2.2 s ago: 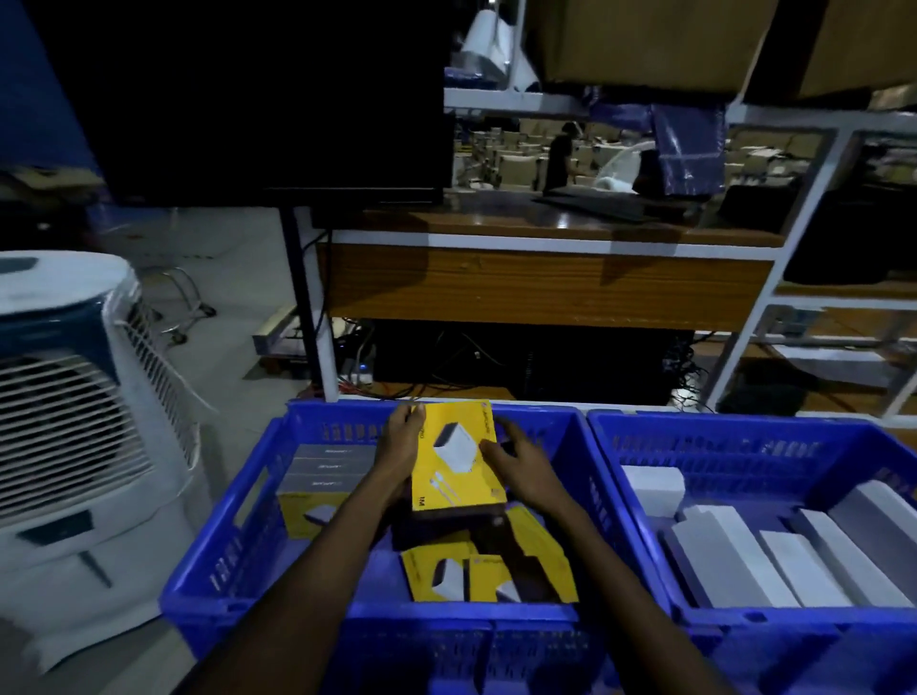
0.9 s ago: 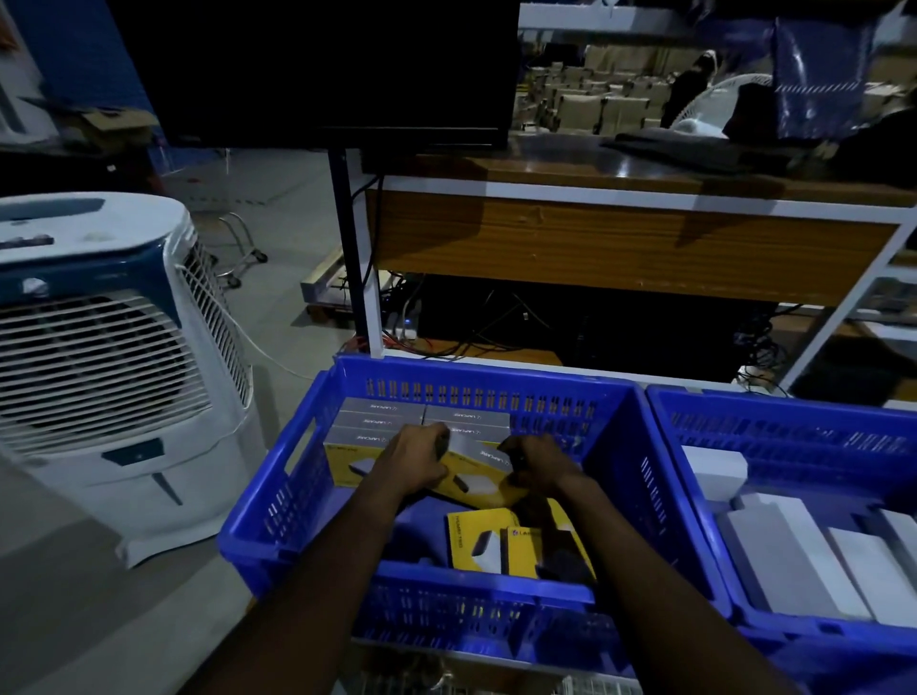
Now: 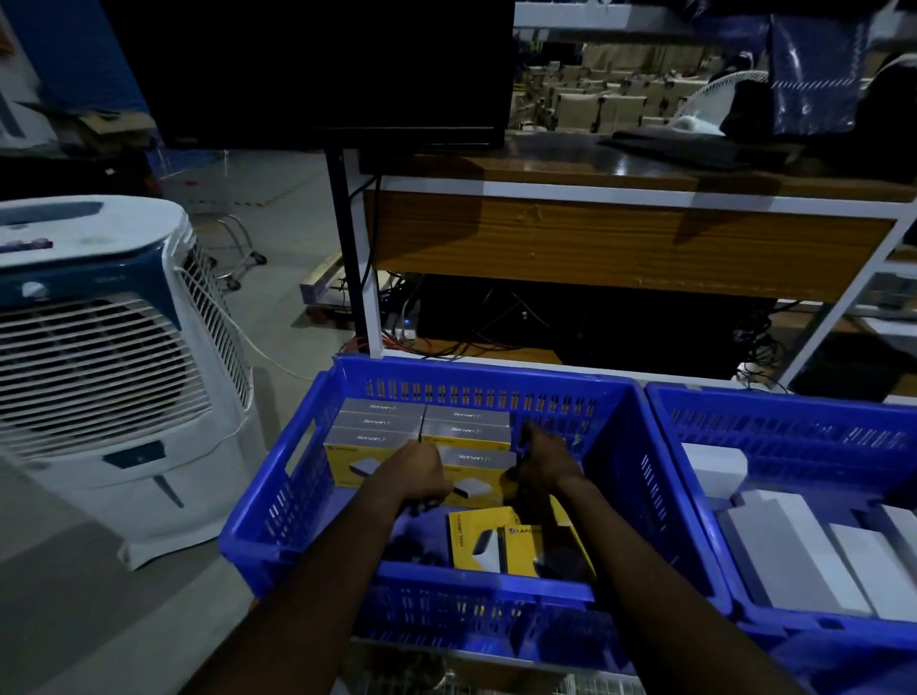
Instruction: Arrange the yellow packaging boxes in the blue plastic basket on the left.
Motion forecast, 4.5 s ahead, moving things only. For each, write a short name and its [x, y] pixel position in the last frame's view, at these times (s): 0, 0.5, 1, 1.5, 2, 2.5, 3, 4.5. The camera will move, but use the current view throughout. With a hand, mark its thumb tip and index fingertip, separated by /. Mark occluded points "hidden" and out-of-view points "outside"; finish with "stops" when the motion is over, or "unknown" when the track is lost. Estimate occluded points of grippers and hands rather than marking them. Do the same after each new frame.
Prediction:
yellow and grey product box: [539, 552] [539, 552] [539, 552] [539, 552] [539, 552] [558, 555] [523, 465] [396, 477]
left hand: [441, 491]/[430, 500] [437, 516]/[436, 485] [436, 518]/[434, 494] [462, 487]/[465, 479] [566, 511]/[557, 508] [587, 547]/[573, 519] [526, 426]/[505, 437] [390, 473]/[390, 442]
right hand: [512, 475]/[514, 440] [507, 473]/[515, 479] [515, 471]/[512, 475] [532, 449]/[530, 433] [655, 506]/[664, 468] [665, 503]/[664, 465] [575, 443]/[576, 424] [450, 471]/[444, 456]

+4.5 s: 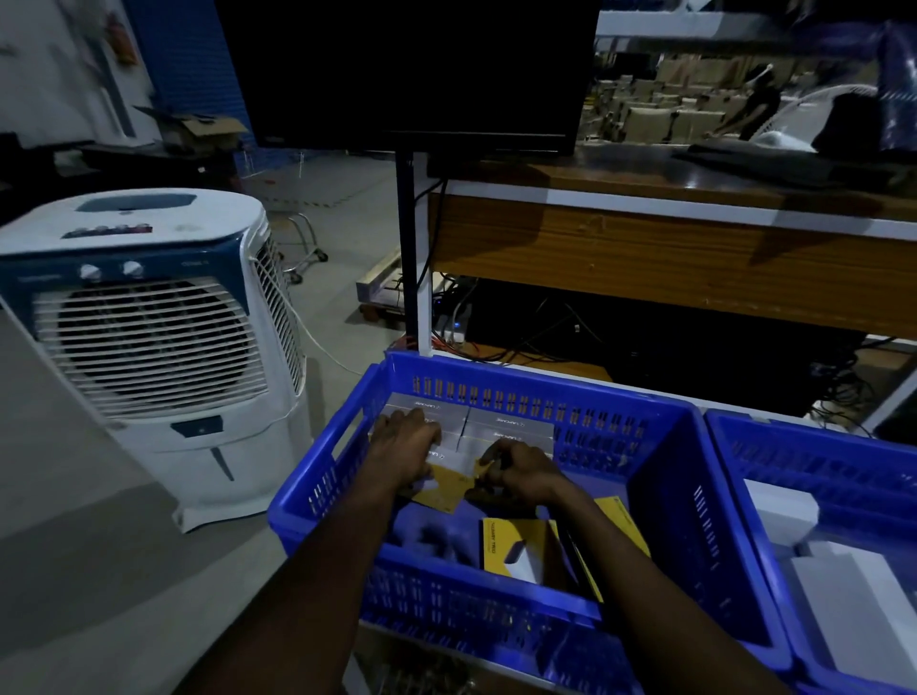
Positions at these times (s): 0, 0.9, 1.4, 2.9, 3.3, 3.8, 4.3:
yellow and grey product box: [434, 476] [415, 480] [406, 473] [398, 469] stops
yellow and grey product box: [613, 537] [613, 537] [613, 537] [609, 553] [621, 551] [600, 440] [515, 421]
left hand: [430, 471]/[432, 439] [409, 477]/[441, 414] [436, 486]/[452, 419] [617, 543]/[591, 475] [636, 526]/[609, 491] [583, 399]/[559, 407] [479, 421]/[503, 446]
right hand: [490, 475]/[485, 460] [473, 479]/[476, 492] [462, 489]/[464, 499] [717, 515]/[715, 473] [717, 514]/[714, 474] [674, 484]/[658, 445] [562, 394]/[536, 398]

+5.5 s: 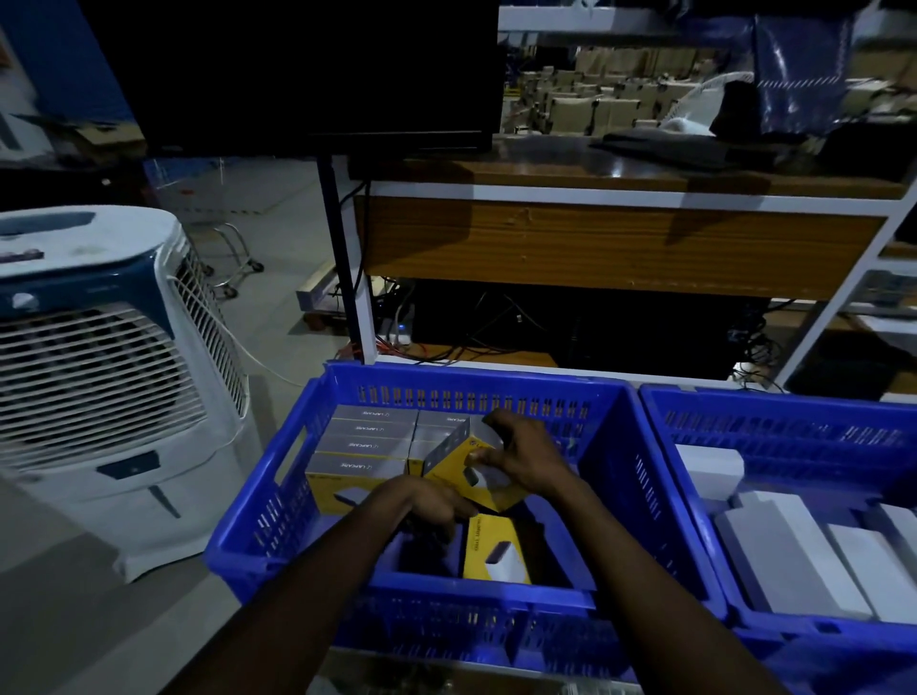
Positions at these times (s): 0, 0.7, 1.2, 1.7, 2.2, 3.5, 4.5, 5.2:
yellow and grey product box: [473, 464] [465, 446] [483, 488] [471, 493] [458, 492] stops
yellow and grey product box: [494, 552] [530, 552] [529, 556] [529, 556] [529, 556] [543, 561] [576, 478] [423, 430]
left hand: [450, 537]/[472, 512] [483, 551]/[516, 531] [464, 528]/[475, 511] [454, 533]/[449, 518] [455, 521]/[454, 502] [584, 570]/[583, 506] [593, 429]/[580, 456] [390, 374]/[401, 411]
right hand: [467, 455]/[481, 427] [477, 434]/[481, 396] [479, 488]/[467, 442] [520, 495]/[528, 481] [496, 514]/[513, 515] [657, 498]/[653, 462] [653, 493]/[656, 451] [446, 436]/[453, 411]

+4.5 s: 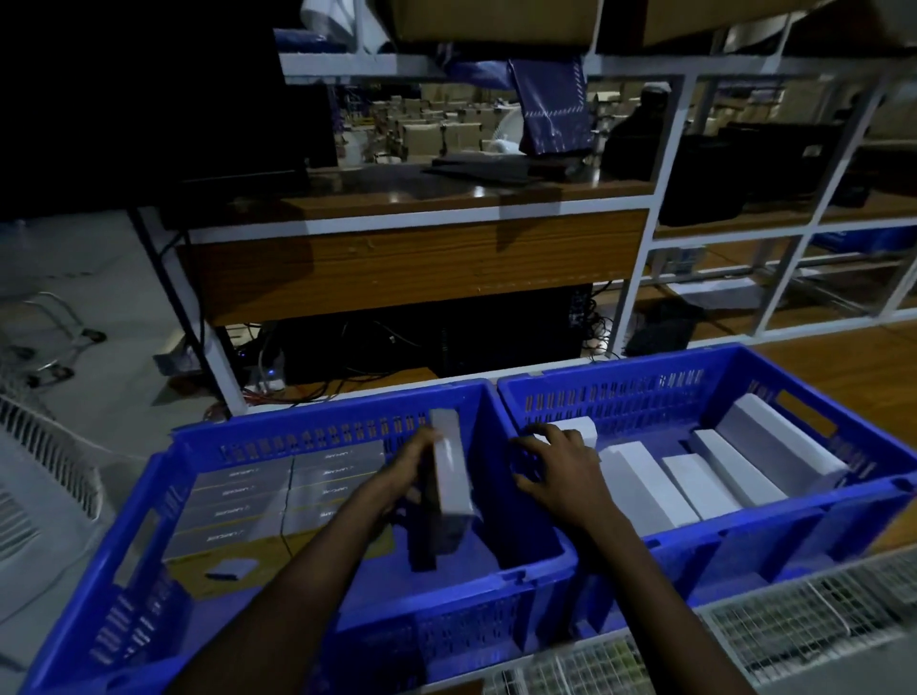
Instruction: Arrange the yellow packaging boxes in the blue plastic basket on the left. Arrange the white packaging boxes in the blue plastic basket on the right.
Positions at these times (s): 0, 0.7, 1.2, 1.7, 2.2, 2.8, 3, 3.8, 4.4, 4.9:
yellow and grey product box: [446, 480] [288, 476] [307, 530] [293, 552] [283, 567] [231, 581] stops
left hand: [451, 431]/[449, 458] [235, 428]/[264, 463] [293, 525]/[290, 477] [283, 572]/[274, 522] [271, 589]/[264, 485] [255, 578]/[265, 486] [256, 589]/[267, 487] [505, 448]/[485, 371] [645, 425]/[616, 382] [655, 436]/[592, 422]
right hand: [514, 474]/[511, 435] [306, 477]/[312, 448] [318, 489]/[319, 479] [316, 513]/[344, 511] [339, 549]/[348, 558] [265, 573]/[277, 578] [286, 570]/[305, 578] [524, 427]/[504, 405] [671, 413]/[653, 405] [677, 436]/[660, 427]

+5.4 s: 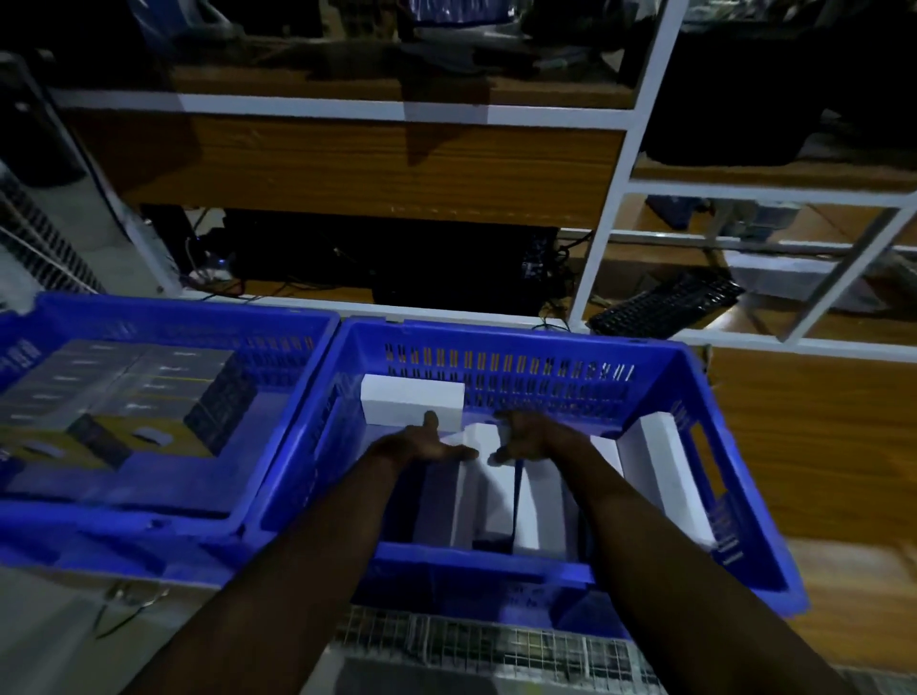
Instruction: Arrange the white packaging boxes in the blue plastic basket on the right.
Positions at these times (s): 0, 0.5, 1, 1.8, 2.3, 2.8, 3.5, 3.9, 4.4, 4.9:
long white cardboard box: [447, 499] [445, 478] [458, 429] [540, 413] [532, 413] [524, 416] [523, 413] [522, 404] stops
long white cardboard box: [491, 484] [491, 484] [491, 484] [491, 484] [491, 484] [491, 484] [491, 484] [491, 484] [480, 495] [482, 452]
left hand: [473, 449]/[430, 426] [479, 455]/[463, 412] [503, 421]/[476, 355] [487, 392]/[458, 436] [474, 414]/[462, 431] [463, 433]/[462, 421] [453, 453]/[463, 439] [452, 464]/[464, 451] [449, 454]/[465, 452] [471, 407]/[456, 425]
right hand: [491, 461]/[499, 419] [504, 451]/[511, 458] [488, 396]/[483, 396] [594, 405]/[578, 398] [575, 428]/[576, 423] [561, 429]/[570, 413] [554, 419]/[565, 422] [499, 466]/[507, 471] [490, 472]/[499, 449] [520, 390]/[515, 403]

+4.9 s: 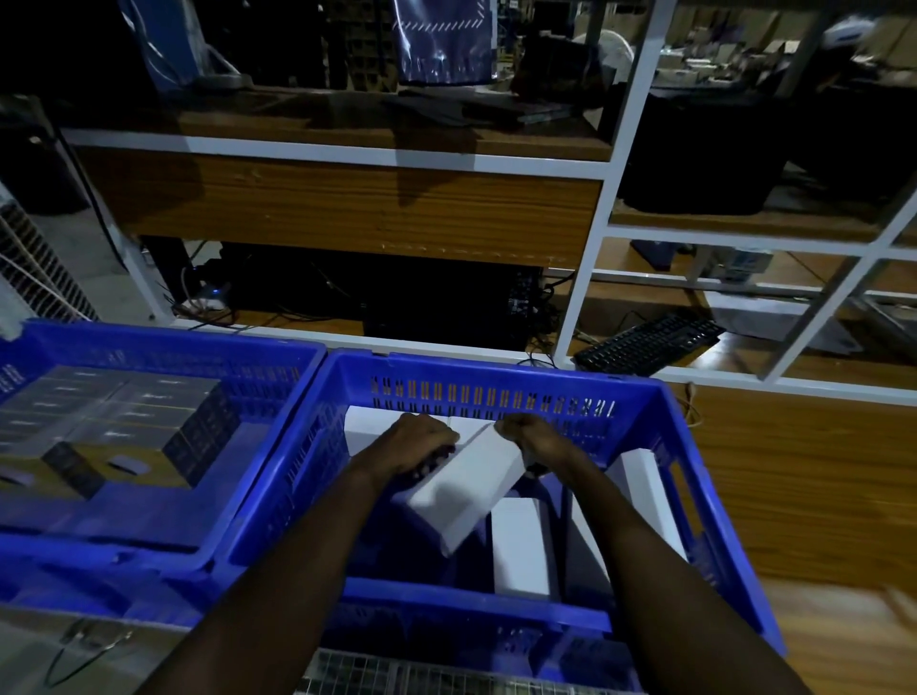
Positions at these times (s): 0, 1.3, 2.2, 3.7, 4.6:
long white cardboard box: [463, 487] [421, 459] [395, 456] stops
long white cardboard box: [648, 502] [648, 502] [648, 502] [670, 509] [672, 539]
left hand: [453, 441]/[437, 459] [414, 466]/[408, 446] [423, 495]/[414, 478] [651, 475]/[625, 451] [653, 469]/[636, 499]
right hand: [502, 424]/[497, 438] [477, 469]/[477, 456] [453, 494]/[459, 487] [699, 469]/[704, 481] [703, 465]/[707, 478]

